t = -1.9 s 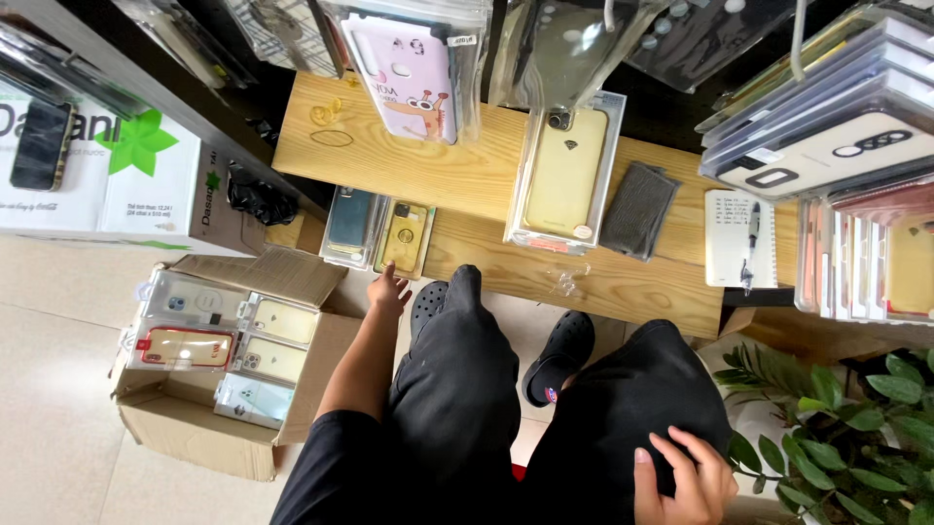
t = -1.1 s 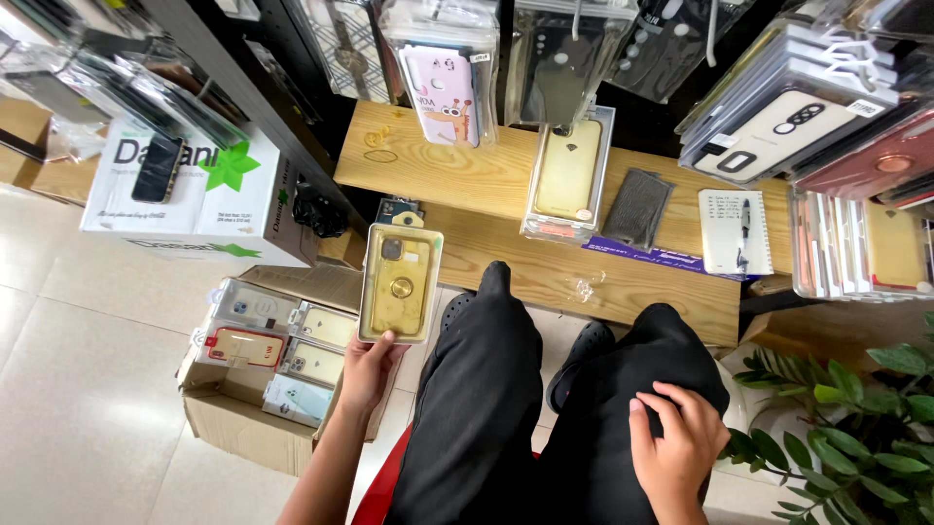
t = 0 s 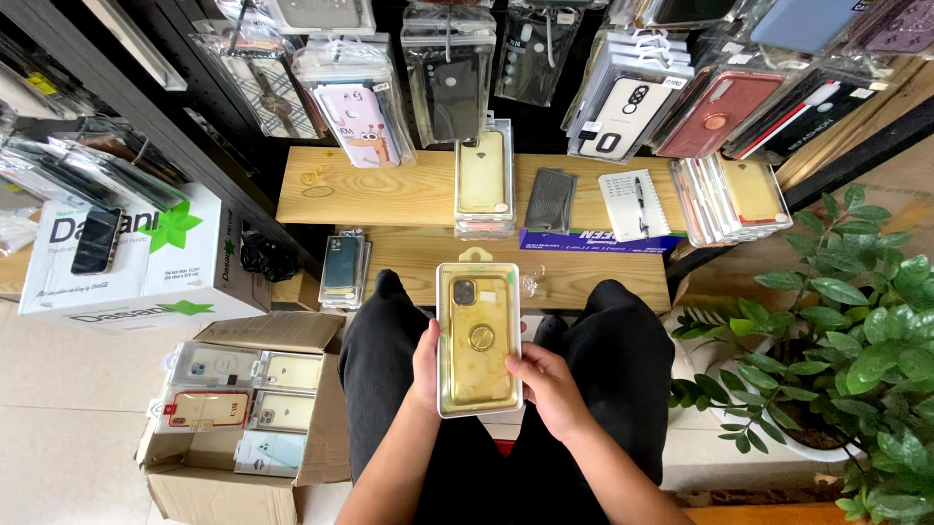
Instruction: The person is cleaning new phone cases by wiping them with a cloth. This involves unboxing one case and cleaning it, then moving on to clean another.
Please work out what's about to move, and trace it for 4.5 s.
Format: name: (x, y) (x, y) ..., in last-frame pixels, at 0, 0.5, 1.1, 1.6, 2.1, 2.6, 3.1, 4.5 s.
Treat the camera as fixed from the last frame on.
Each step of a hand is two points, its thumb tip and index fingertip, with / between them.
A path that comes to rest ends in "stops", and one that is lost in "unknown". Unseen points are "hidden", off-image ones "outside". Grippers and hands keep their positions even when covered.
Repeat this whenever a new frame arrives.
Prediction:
gold floral phone case with ring: (479, 340) (454, 328) (441, 320) (450, 318) (447, 324) (468, 333) (487, 376) (493, 409)
white phone case packaging tray: (479, 340) (453, 329) (439, 323) (448, 319) (445, 324) (467, 333) (487, 361) (491, 391)
clear plastic packaging lid: (479, 338) (453, 328) (440, 321) (449, 318) (447, 322) (468, 331) (487, 368) (493, 403)
gray cleaning cloth: (552, 200) (552, 200) (554, 195) (567, 200) (564, 225) (566, 291) (471, 300) (446, 340)
left hand: (442, 315)/(499, 309) (410, 311)/(471, 296) (399, 306)/(448, 286) (410, 308)/(463, 288) (405, 306)/(461, 288) (424, 317)/(486, 300) (443, 335)/(501, 344) (446, 359)/(491, 347)
right hand: (506, 357)/(497, 351) (531, 308)/(528, 300) (551, 217)/(554, 221) (589, 218)/(589, 223) (569, 227)/(581, 228) (559, 326)/(570, 316) (463, 351)/(479, 290) (473, 370)/(461, 356)

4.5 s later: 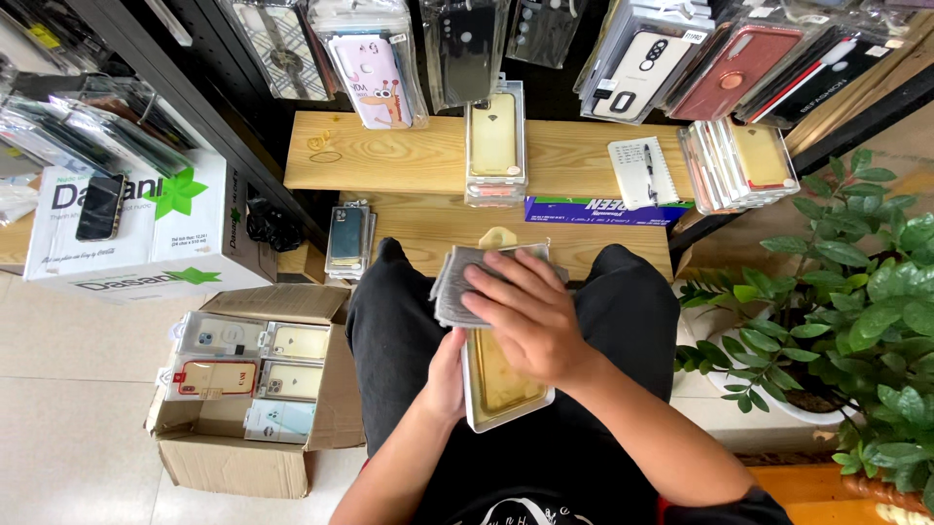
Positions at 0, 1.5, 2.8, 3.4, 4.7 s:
gold floral phone case with ring: (504, 367) (500, 387) (504, 352) (504, 377) (503, 371)
white phone case packaging tray: (502, 350) (495, 365) (500, 352) (499, 367) (499, 370)
gray cleaning cloth: (467, 286) (490, 304) (533, 291) (506, 314) (531, 310)
left hand: (458, 319)/(501, 307) (456, 323)/(514, 315) (469, 319)/(520, 308) (477, 346)/(514, 303) (475, 390)/(511, 334)
right hand: (492, 316)/(480, 304) (465, 341)/(489, 283) (535, 277)/(528, 261) (507, 309)/(489, 289) (533, 295)/(518, 283)

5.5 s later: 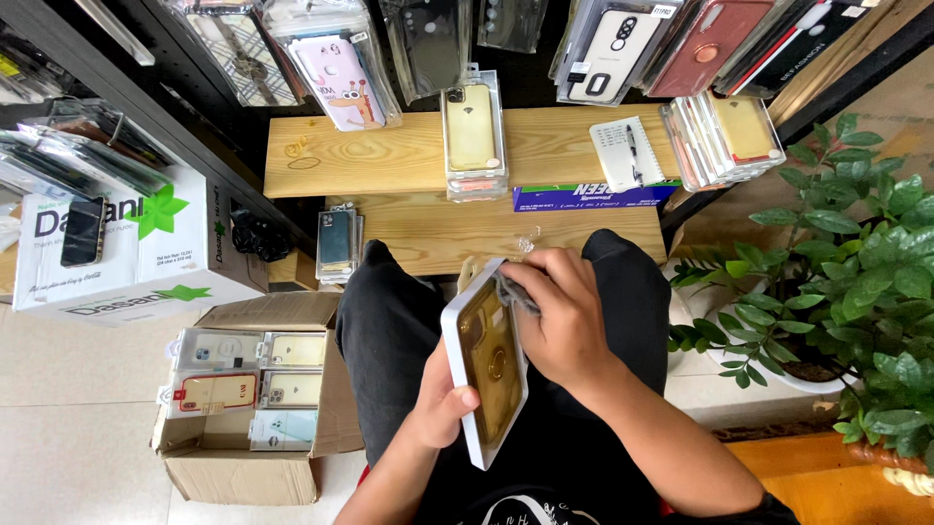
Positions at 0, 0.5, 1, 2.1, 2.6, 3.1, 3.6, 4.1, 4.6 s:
gold floral phone case with ring: (493, 365) (484, 354) (438, 346) (418, 387) (437, 378) (430, 383) (425, 402) (397, 385) (468, 363)
white phone case packaging tray: (487, 365) (474, 350) (430, 342) (409, 390) (426, 379) (420, 388) (412, 411) (386, 395) (456, 340)
clear plastic packaging lid: (493, 365) (484, 354) (438, 346) (418, 388) (437, 378) (430, 385) (425, 405) (397, 388) (465, 353)
gray cleaning cloth: (515, 293) (516, 313) (493, 367) (489, 377) (489, 379) (484, 370) (489, 406) (497, 416) (470, 311)
left hand: (472, 397)/(487, 309) (481, 404)/(480, 311) (439, 417)/(411, 313) (443, 479)/(401, 419) (449, 467)/(410, 401) (414, 402)/(385, 313) (389, 352)/(383, 269) (346, 384)/(374, 266) (407, 355)/(440, 280)
right hand: (519, 286)/(502, 270) (503, 314)/(493, 297) (481, 367)/(468, 342) (469, 351)/(472, 333) (470, 355)/(463, 340) (467, 338)/(457, 331) (463, 369)/(450, 370) (466, 396)/(467, 403) (460, 306)/(465, 300)

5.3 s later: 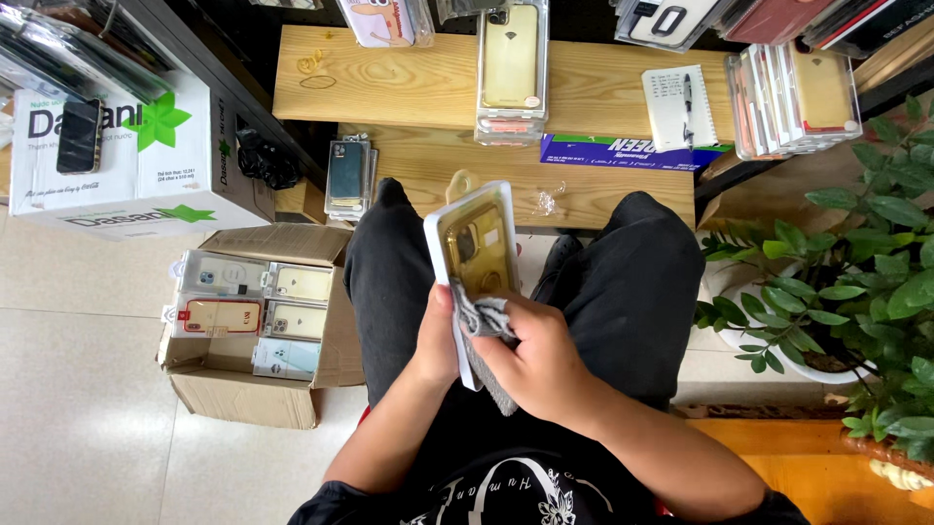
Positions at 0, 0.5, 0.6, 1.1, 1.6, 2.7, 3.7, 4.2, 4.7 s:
gold floral phone case with ring: (483, 265) (464, 278) (466, 281) (466, 305) (475, 344) (459, 293) (499, 321) (499, 284) (445, 245)
white phone case packaging tray: (476, 277) (457, 279) (458, 281) (461, 299) (472, 321) (456, 289) (489, 323) (498, 281) (442, 242)
clear plastic packaging lid: (480, 268) (461, 277) (463, 280) (463, 301) (475, 336) (457, 290) (499, 321) (499, 281) (444, 242)
gray cleaning cloth: (486, 335) (470, 385) (472, 389) (540, 368) (502, 263) (586, 326) (558, 257) (580, 216) (507, 316)
left hand: (447, 286)/(493, 249) (398, 273)/(487, 234) (394, 278)/(491, 236) (392, 302)/(499, 247) (421, 283)/(492, 275) (379, 297)/(483, 244) (467, 354)/(514, 284) (439, 257)/(462, 215) (388, 233)/(403, 216)
right hand: (464, 321)/(469, 323) (477, 393)/(455, 370) (483, 398)/(461, 378) (545, 358)/(528, 347) (484, 318)/(451, 287) (614, 326)/(615, 316) (546, 270)/(543, 246) (564, 232)/(564, 205) (513, 324)/(515, 295)

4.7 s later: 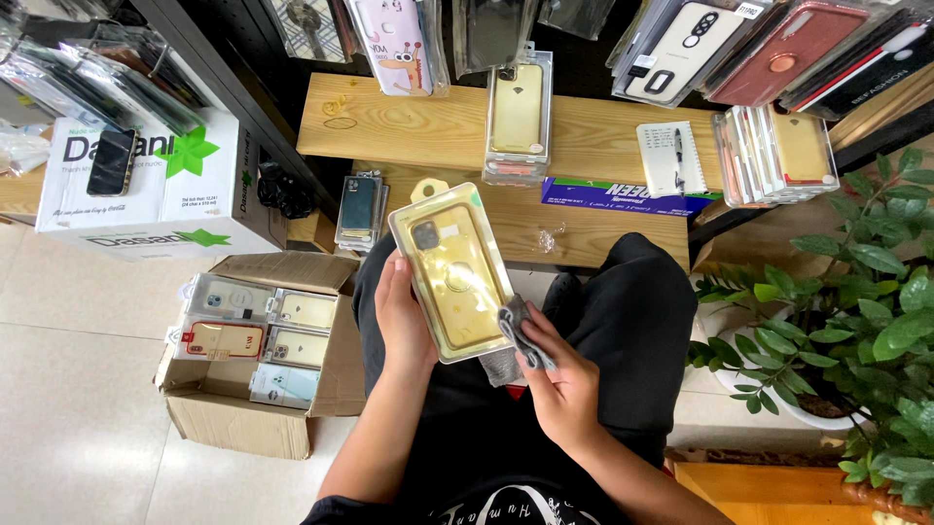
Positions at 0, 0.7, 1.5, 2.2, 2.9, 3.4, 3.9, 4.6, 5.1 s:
gold floral phone case with ring: (457, 276) hidden hidden hidden (507, 281) (528, 321) (533, 369) (533, 374) (527, 363)
white phone case packaging tray: (454, 273) (482, 320) (433, 282) (401, 289) (505, 279) (522, 321) (533, 368) (533, 371) (521, 367)
clear plastic packaging lid: (455, 273) hidden hidden hidden (507, 280) (525, 321) (533, 368) (533, 373) (527, 366)
gray cleaning cloth: (515, 344) (590, 293) (475, 372) (602, 180) (592, 149) stops
left hand: (404, 262)/(418, 247) (440, 315)/(511, 270) (381, 250)/(439, 224) (352, 267)/(379, 251) (542, 316)/(497, 261) (578, 352)/(533, 296) (534, 346)/(517, 289) (513, 339)/(521, 278) (489, 329)/(521, 274)
right hand: (520, 353)/(522, 325) (580, 303)/(584, 277) (475, 403)/(454, 384) (600, 168)/(618, 160) (546, 252)/(525, 221) (575, 295)/(566, 271) (592, 295)/(582, 277) (521, 348)/(544, 307) (502, 361)/(525, 303)

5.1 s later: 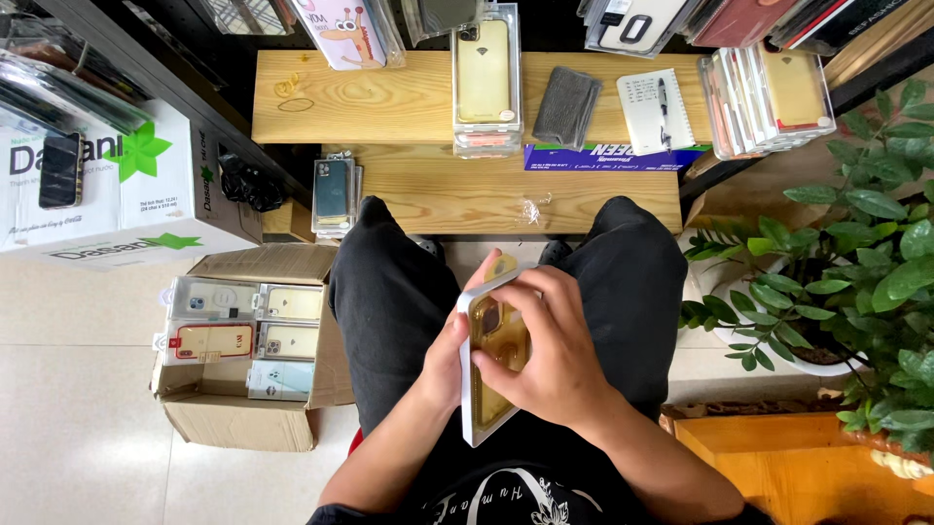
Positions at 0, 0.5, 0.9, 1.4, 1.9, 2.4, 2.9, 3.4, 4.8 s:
gold floral phone case with ring: (499, 350) (500, 347) (497, 351) (502, 340) (485, 323) (471, 323) (394, 292) (395, 284) (466, 260)
white phone case packaging tray: (493, 354) (491, 351) (487, 352) (488, 337) (475, 319) (461, 317) (382, 290) (385, 285) (442, 288)
clear plastic packaging lid: (499, 353) (505, 348) (516, 358) (537, 350) (582, 288) (541, 274) (463, 201) (394, 119) (403, 90)
left hand: (457, 318)/(491, 254) (461, 320)/(481, 253) (460, 303)/(480, 248) (437, 256)/(496, 249) (407, 256)/(496, 251) (390, 265)/(480, 250) (295, 254)/(386, 208) (299, 253)/(385, 211) (392, 229)/(442, 220)
right hand: (473, 351)/(490, 289) (496, 353)/(503, 298) (501, 346)/(494, 285) (513, 318)/(508, 263) (612, 251)/(564, 215) (600, 247)/(540, 220) (477, 196)/(475, 167) (405, 117)/(442, 94) (478, 216)/(472, 196)

